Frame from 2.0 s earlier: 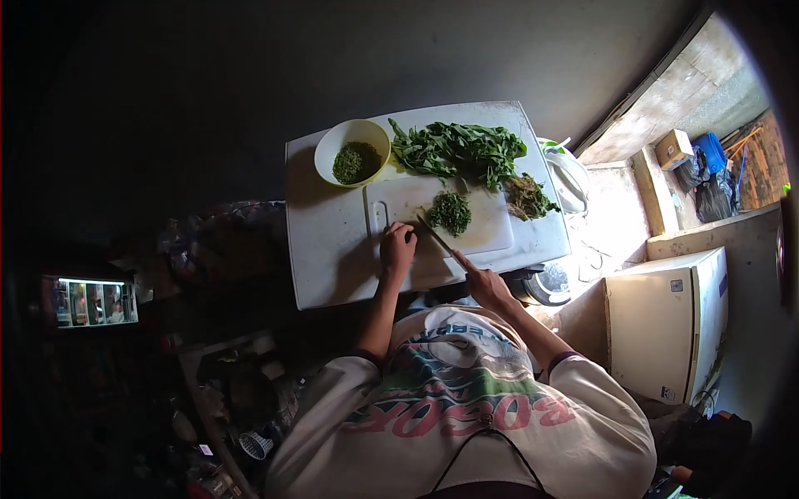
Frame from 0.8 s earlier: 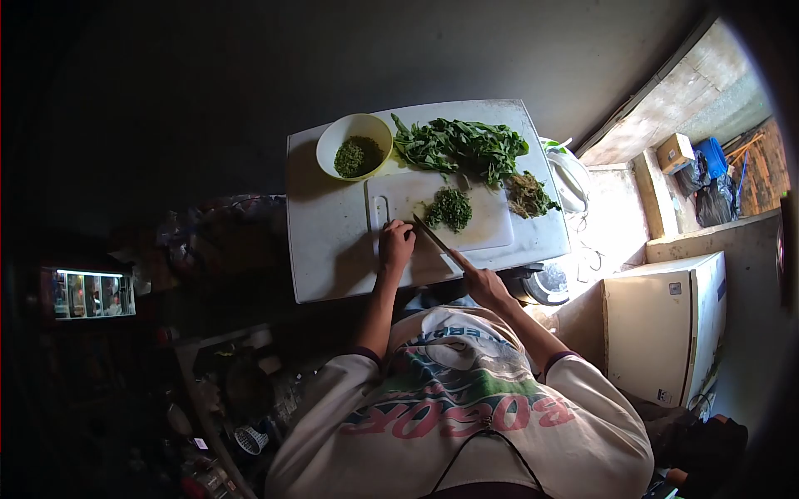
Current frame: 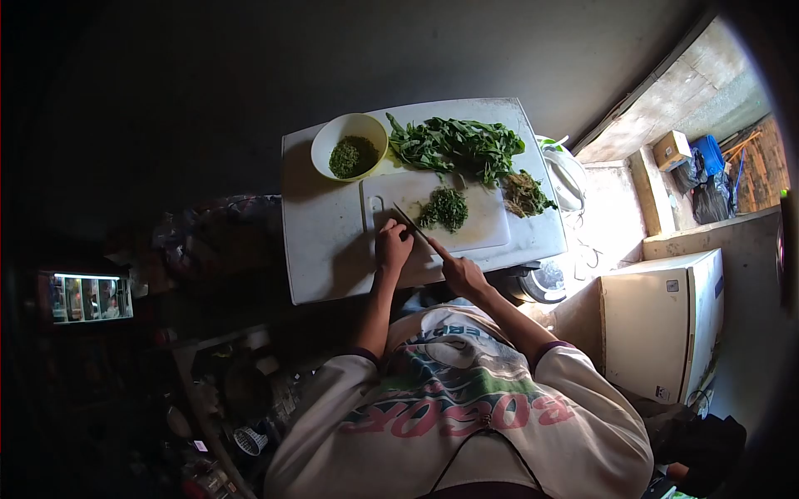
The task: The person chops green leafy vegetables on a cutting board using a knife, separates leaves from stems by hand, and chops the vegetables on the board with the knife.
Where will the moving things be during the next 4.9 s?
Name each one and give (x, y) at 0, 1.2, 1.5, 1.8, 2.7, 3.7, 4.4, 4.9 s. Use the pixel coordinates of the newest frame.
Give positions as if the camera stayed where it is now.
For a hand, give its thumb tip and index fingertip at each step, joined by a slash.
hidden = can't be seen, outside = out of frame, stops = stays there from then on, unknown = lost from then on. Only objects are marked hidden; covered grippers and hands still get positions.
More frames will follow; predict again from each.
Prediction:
kitchen knife: (424, 236) (427, 238) (426, 233) (443, 243) (424, 234) (424, 235) (444, 244) (427, 239)
right hand: (449, 268)/(434, 237) (450, 270)/(437, 241) (451, 264)/(436, 235) (465, 275)/(453, 244) (446, 264)/(433, 234) (444, 265)/(433, 235) (465, 276)/(454, 245) (449, 269)/(437, 239)

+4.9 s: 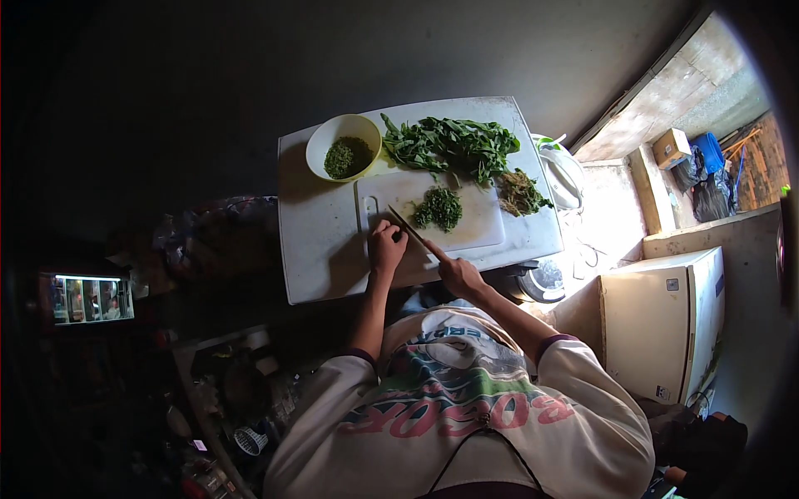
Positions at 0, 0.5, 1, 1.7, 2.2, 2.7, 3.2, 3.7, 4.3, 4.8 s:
kitchen knife: (421, 238) (431, 242) (429, 245) (425, 238) (431, 244) (412, 231) (441, 237) (429, 247) stops
right hand: (443, 268)/(430, 239) (455, 275)/(442, 245) (455, 277)/(439, 245) (450, 271)/(436, 240) (456, 273)/(440, 242) (434, 261)/(422, 231) (460, 268)/(449, 237) (454, 277)/(434, 245) stops

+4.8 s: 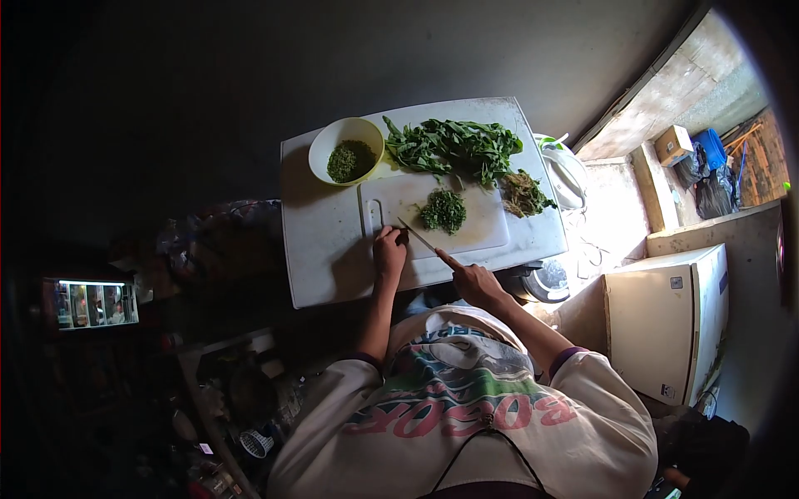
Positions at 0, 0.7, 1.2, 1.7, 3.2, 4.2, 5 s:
kitchen knife: (432, 248) (429, 240) (431, 246) (412, 233) (435, 243) (420, 237) (434, 247)
right hand: (460, 278)/(442, 247) (454, 269)/(441, 240) (459, 276)/(441, 245) (438, 264)/(424, 234) (460, 274)/(447, 247) (445, 266)/(431, 238) (462, 277)/(443, 246)

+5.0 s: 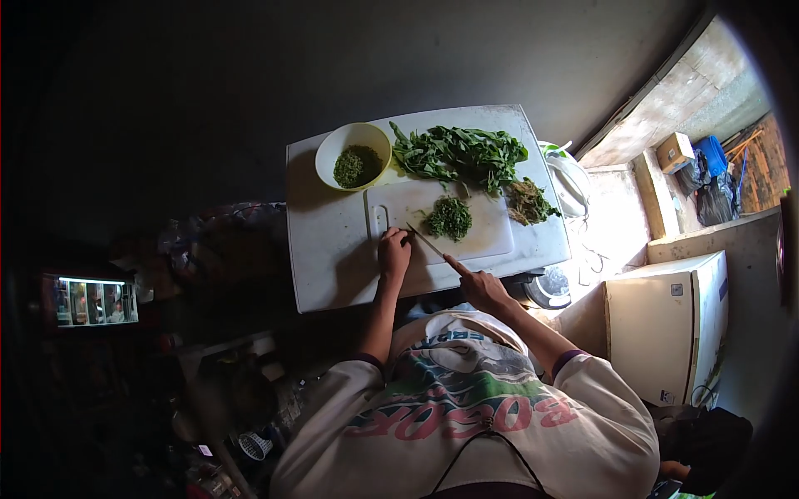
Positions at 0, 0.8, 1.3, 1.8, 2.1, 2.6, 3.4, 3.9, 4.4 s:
kitchen knife: (441, 254) (449, 251) (432, 249) (435, 250) (446, 248) (429, 246) (446, 253) (424, 240) (443, 249)
right hand: (468, 284)/(449, 253) (471, 281)/(458, 251) (457, 281)/(443, 253) (461, 281)/(446, 252) (468, 282)/(456, 252) (455, 280)/(440, 250) (470, 283)/(457, 253) (446, 269)/(435, 239) (467, 281)/(454, 252)

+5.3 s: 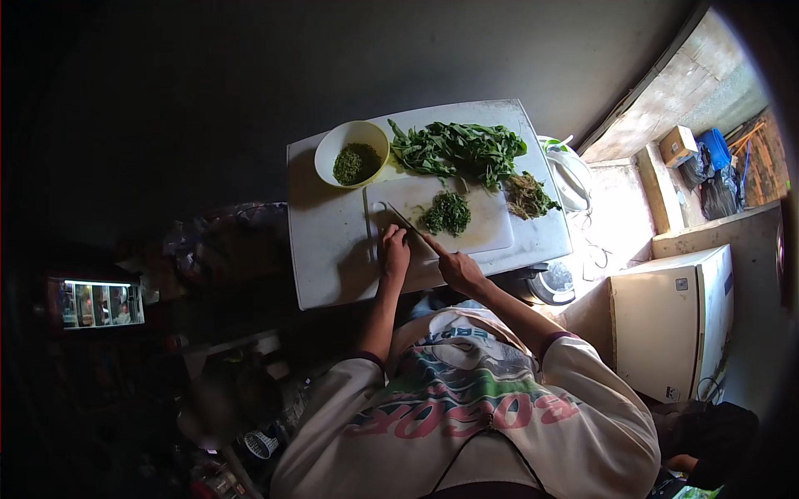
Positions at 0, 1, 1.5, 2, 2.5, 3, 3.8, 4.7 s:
kitchen knife: (419, 233) (430, 246) (436, 243) (443, 250) (426, 239) (442, 249) (430, 242) (427, 242)
right hand: (444, 262)/(430, 233) (456, 279)/(441, 248) (461, 276)/(446, 246) (469, 282)/(452, 249) (451, 268)/(437, 239) (468, 281)/(451, 248) (457, 274)/(440, 243) (453, 275)/(438, 246)

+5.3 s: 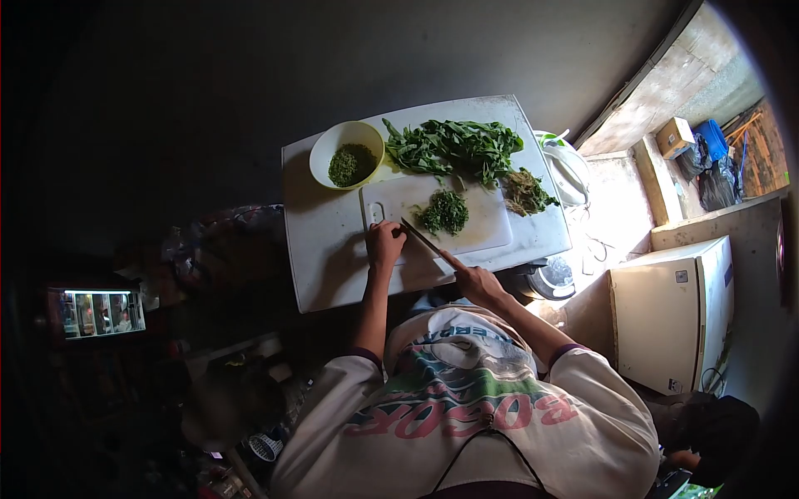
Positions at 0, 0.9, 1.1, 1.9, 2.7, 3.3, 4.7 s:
kitchen knife: (433, 247) (424, 245) (431, 248) (428, 247) (438, 247) (419, 238) (424, 242)
right hand: (460, 277)/(446, 249) (451, 274)/(431, 244) (460, 279)/(442, 249) (453, 279)/(438, 248) (462, 277)/(446, 247) (444, 267)/(430, 239) (449, 272)/(433, 242)

